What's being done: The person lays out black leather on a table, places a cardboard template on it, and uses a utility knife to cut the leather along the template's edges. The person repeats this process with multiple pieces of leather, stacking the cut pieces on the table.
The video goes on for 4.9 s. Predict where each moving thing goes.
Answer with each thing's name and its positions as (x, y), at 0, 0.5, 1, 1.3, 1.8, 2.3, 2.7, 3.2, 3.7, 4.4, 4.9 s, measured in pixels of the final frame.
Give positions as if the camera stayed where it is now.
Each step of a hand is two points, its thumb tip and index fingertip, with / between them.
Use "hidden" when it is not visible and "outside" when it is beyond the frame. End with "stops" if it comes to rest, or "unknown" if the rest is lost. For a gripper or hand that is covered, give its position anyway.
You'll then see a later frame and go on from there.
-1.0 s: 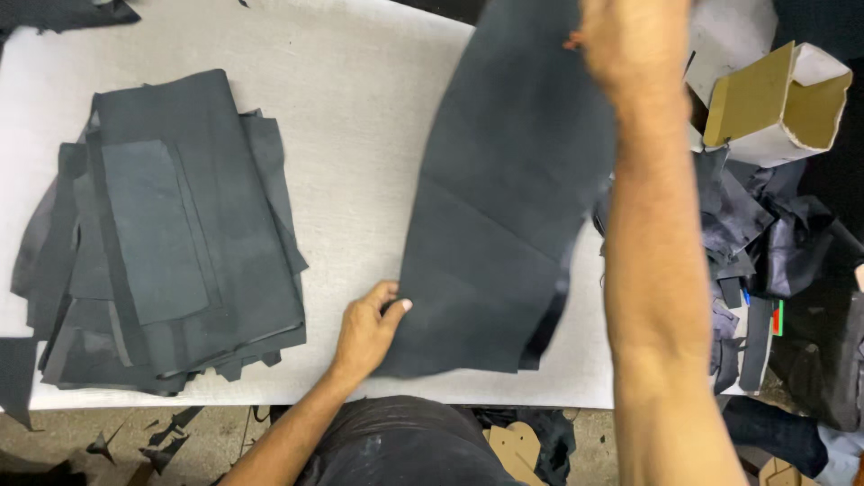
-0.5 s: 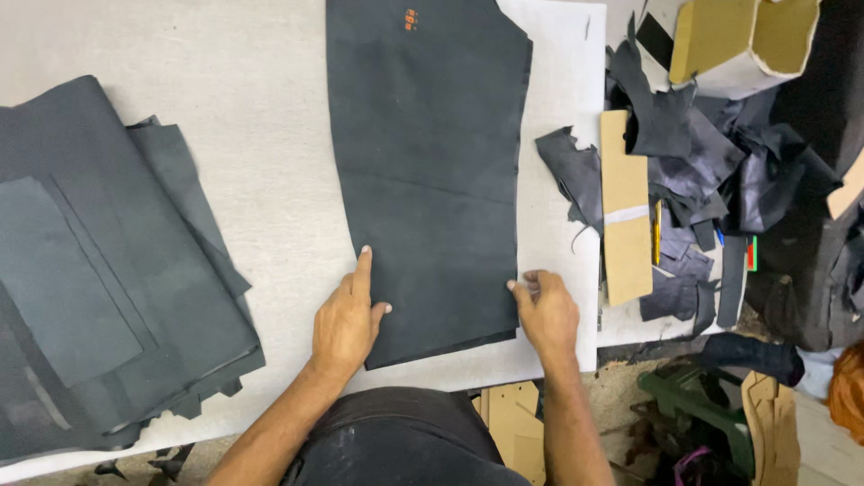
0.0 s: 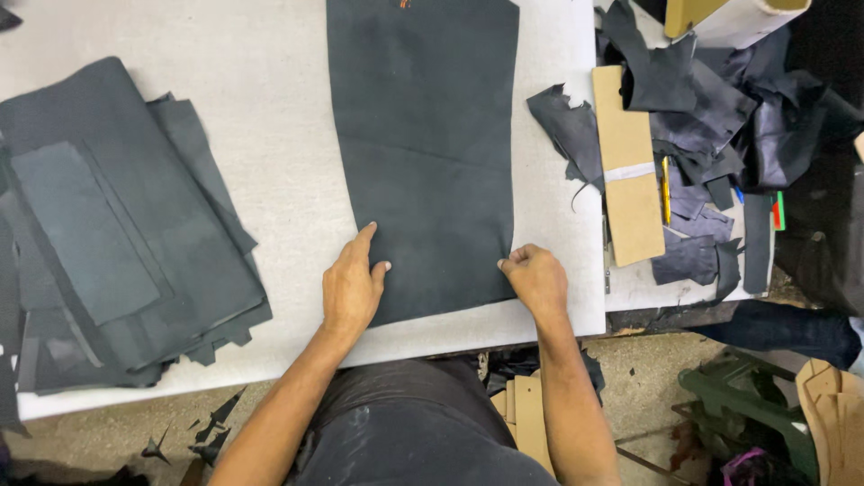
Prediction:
large sleeve-shaped black leather piece with orange mark: (425, 128) (408, 160) (402, 149) stops
stack of cut black leather pieces: (115, 229) (115, 229) (115, 229) (115, 229) (125, 244) (141, 229) (143, 222) (135, 222) (126, 181) (412, 259) (409, 265)
left hand: (384, 263)/(367, 224) (355, 285)/(353, 267) (265, 282)/(249, 268) (30, 232)/outside (85, 241)/(33, 247) (114, 246)/(80, 235) (125, 236)/(86, 226) (105, 249)/(112, 210) (166, 231)/(130, 192) (432, 328)/(427, 261) (415, 324)/(427, 267)
right hand: (503, 265)/(515, 262) (493, 285)/(497, 265) (485, 279)/(505, 253) (319, 286)/(323, 254) (208, 271)/(230, 246) (236, 276)/(245, 224) (233, 275)/(234, 208) (230, 275)/(225, 209) (246, 213)/(239, 183) (466, 351)/(469, 342) (470, 354)/(477, 327)

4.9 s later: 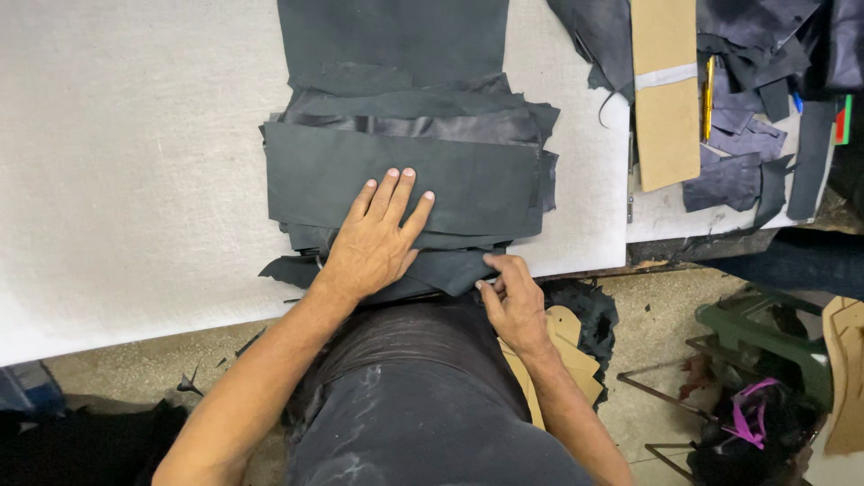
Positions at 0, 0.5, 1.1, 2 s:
stack of cut black leather pieces: (409, 189) (405, 186) (406, 184) (420, 109)
left hand: (419, 254)/(430, 191) (414, 237)/(426, 182) (416, 235)/(430, 179) (383, 135)/(410, 89)
right hand: (479, 285)/(487, 257) (505, 270)/(499, 250) (477, 266)/(487, 251) (472, 264)/(481, 238)

